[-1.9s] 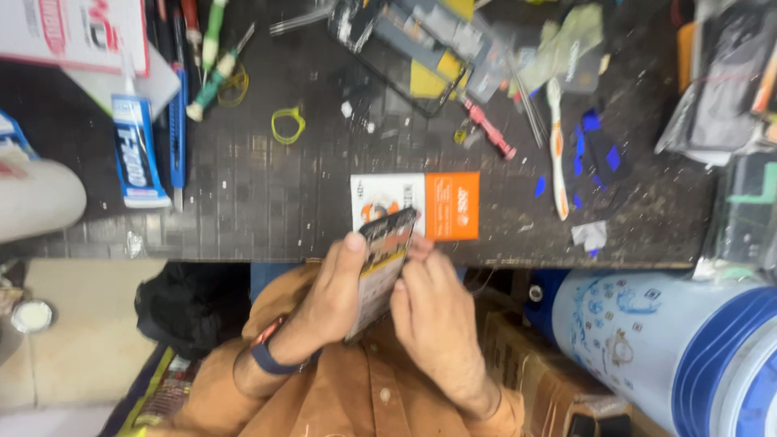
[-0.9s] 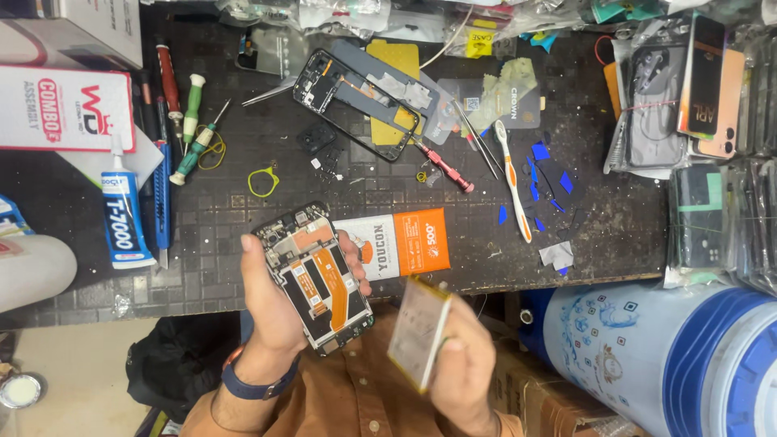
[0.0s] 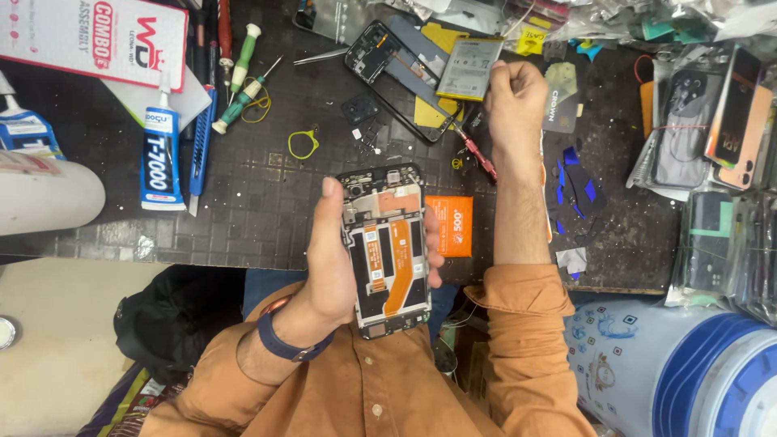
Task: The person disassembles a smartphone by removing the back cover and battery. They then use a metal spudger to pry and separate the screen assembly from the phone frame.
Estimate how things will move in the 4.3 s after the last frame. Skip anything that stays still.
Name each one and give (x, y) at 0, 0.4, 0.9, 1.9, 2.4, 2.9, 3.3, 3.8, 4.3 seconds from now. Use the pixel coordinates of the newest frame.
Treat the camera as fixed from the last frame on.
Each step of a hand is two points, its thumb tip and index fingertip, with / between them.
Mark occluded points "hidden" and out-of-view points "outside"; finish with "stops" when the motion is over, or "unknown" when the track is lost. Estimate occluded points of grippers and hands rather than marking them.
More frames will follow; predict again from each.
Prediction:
smartphone chassis frame: (386, 249) (385, 244) (397, 248) (399, 245) (391, 231) (405, 233) (409, 233) (426, 232) (424, 234)
silver phone battery with yellow edge: (470, 69) (453, 73) stops
left hand: (320, 177)/(426, 213) (325, 179)/(422, 194) (355, 192)/(415, 195) (357, 187)/(428, 205) (338, 180)/(409, 185) (376, 186)/(416, 193) (388, 193)/(415, 197) (413, 232)/(419, 191) (415, 241)/(416, 194)
right hand: (498, 62)/(494, 79) (493, 85)/(493, 82) (400, 232)/(402, 223) (422, 254)/(430, 246) (403, 317)/(419, 265) (408, 304)/(425, 263) (420, 298)/(430, 262) (438, 289)/(443, 258) (437, 289)/(443, 259)

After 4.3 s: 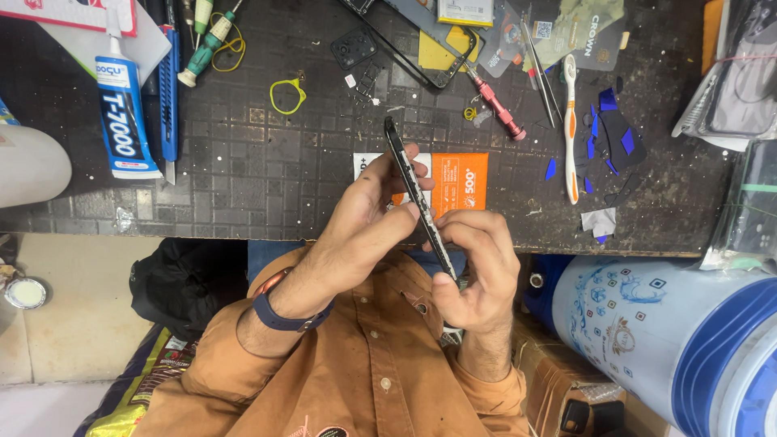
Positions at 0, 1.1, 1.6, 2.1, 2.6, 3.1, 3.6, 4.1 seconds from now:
smartphone chassis frame: (420, 200) (456, 191) (475, 179) (486, 173) (463, 184) (460, 177) (484, 174) (443, 210)
phone screen assembly with orange flex cable: (415, 202) (392, 204) (384, 193) (317, 147) outside outside outside outside
left hand: (409, 210)/(414, 151) (394, 207)/(422, 179) (369, 167)/(388, 138) (280, 140)/(295, 90) outside outside outside (451, 249)/(457, 227)
right hand: (433, 266)/(442, 231) (476, 255)/(487, 220) (512, 227)/(499, 196) (494, 221)/(502, 203) (475, 226)/(478, 207) (474, 217)/(477, 199) (505, 230)/(509, 209) (518, 299)/(494, 238)

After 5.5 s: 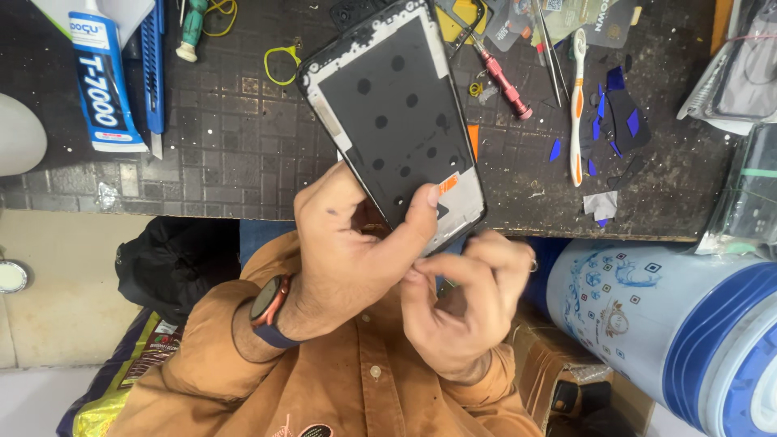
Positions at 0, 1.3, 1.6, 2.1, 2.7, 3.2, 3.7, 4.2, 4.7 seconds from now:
smartphone chassis frame: (395, 127) (383, 132) (387, 134) (374, 134) (353, 161) (335, 152) (352, 158) (370, 160) (386, 157)
left hand: (427, 191)/(416, 180) (408, 190)/(406, 200) (422, 197)/(420, 203) (425, 196)/(416, 205) (412, 202)/(400, 202) (384, 198)/(374, 200) (378, 203)/(375, 202) (393, 191)/(392, 193) (420, 188)/(405, 189)
right hand: (408, 261)/(426, 260) (430, 264)/(454, 259) (442, 240)/(455, 243) (493, 279)/(483, 268) (432, 228)/(438, 230) (481, 268)/(453, 265) (396, 253)/(412, 253) (455, 259)/(456, 255) (604, 241)/(607, 243)

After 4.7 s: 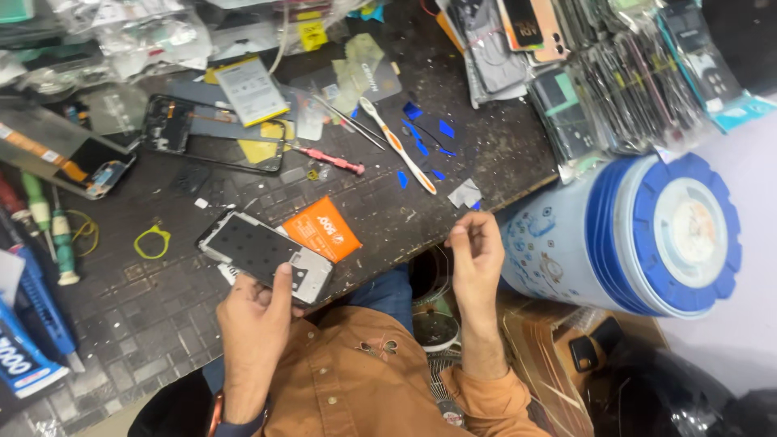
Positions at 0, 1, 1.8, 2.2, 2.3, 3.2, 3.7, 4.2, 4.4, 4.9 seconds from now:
smartphone chassis frame: (267, 256) (276, 246) (266, 257) (266, 257) (266, 257) (266, 257) (271, 246) (237, 242) (228, 230) (232, 183)
orange and white Youcon packet: (313, 233) (313, 233) (313, 233) (313, 233) (313, 233) (313, 233) (313, 233) (194, 254) (176, 237) (193, 184)
left hand: (288, 269)/(283, 274) (280, 297)/(205, 261) (410, 409)/(420, 382) (422, 419)/(434, 395) (424, 418)/(437, 394) (371, 372)/(377, 354) (244, 307)/(226, 271) (144, 287)/(139, 258) (124, 269)/(113, 246) (137, 263)/(117, 235)
right hand: (452, 228)/(455, 228) (413, 316)/(415, 315) (456, 376)/(459, 376) (443, 396)/(444, 397) (442, 395)/(443, 396) (433, 363)/(430, 366) (283, 298)/(311, 250) (226, 285)/(220, 209) (221, 268)/(198, 194) (203, 222)/(227, 160)

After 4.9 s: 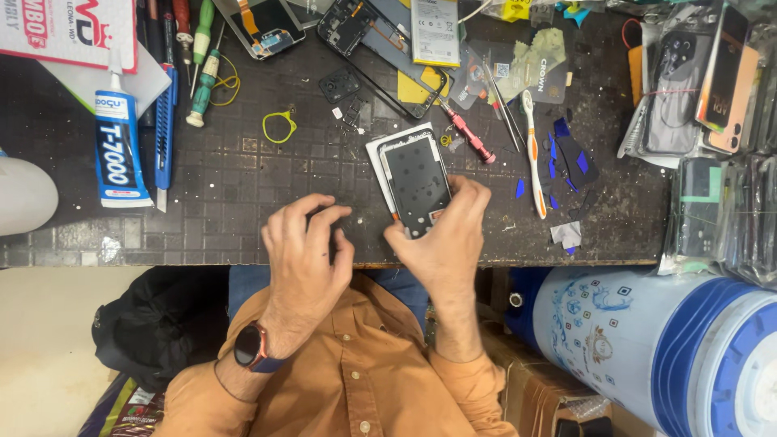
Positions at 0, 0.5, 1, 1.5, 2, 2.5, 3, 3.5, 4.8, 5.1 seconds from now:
metal tweezers-style pry tool: (503, 107) (503, 107) (544, 150) (581, 189) (493, 260) (462, 264) (461, 268) (456, 261) (451, 243) (457, 250)
left hand: (340, 235)/(343, 207) (387, 227)/(392, 193) (411, 240)/(417, 211) (414, 235)/(418, 217) (431, 218)/(437, 195) (436, 217)/(440, 194) (436, 217)/(440, 194) (435, 217)/(440, 194) (424, 190)/(389, 186) (416, 194)/(386, 180)
right hand: (402, 221)/(454, 178) (430, 193)/(467, 161) (528, 113)/(535, 110) (570, 188)/(579, 180) (468, 259)/(483, 260) (443, 276)/(454, 282) (443, 278)/(455, 283) (443, 266)/(450, 272) (439, 240)/(446, 240) (442, 251)/(452, 253)

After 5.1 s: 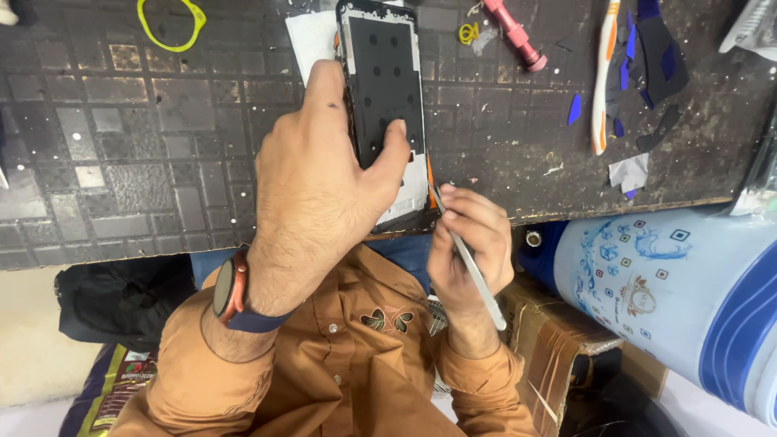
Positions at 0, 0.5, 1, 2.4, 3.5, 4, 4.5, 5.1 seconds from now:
smartphone chassis frame: (384, 112) (378, 118) (375, 121) (377, 116) (372, 117) (365, 116) (374, 118) (366, 112)
metal tweezers-style pry tool: (467, 257) (455, 265) (443, 270) (444, 255) (444, 202) (436, 216) (448, 167) (506, 179)
left hand: (397, 124)/(346, 101) (394, 128)/(347, 101) (391, 130)/(342, 100) (394, 125)/(343, 98) (385, 128)/(339, 104) stops
right hand: (438, 209)/(453, 214) (430, 216)/(443, 222) (428, 214)/(432, 220) (424, 190)/(427, 194) (421, 162)/(427, 165) (416, 157)/(418, 159) (421, 128)/(426, 128) (457, 116)/(463, 117)

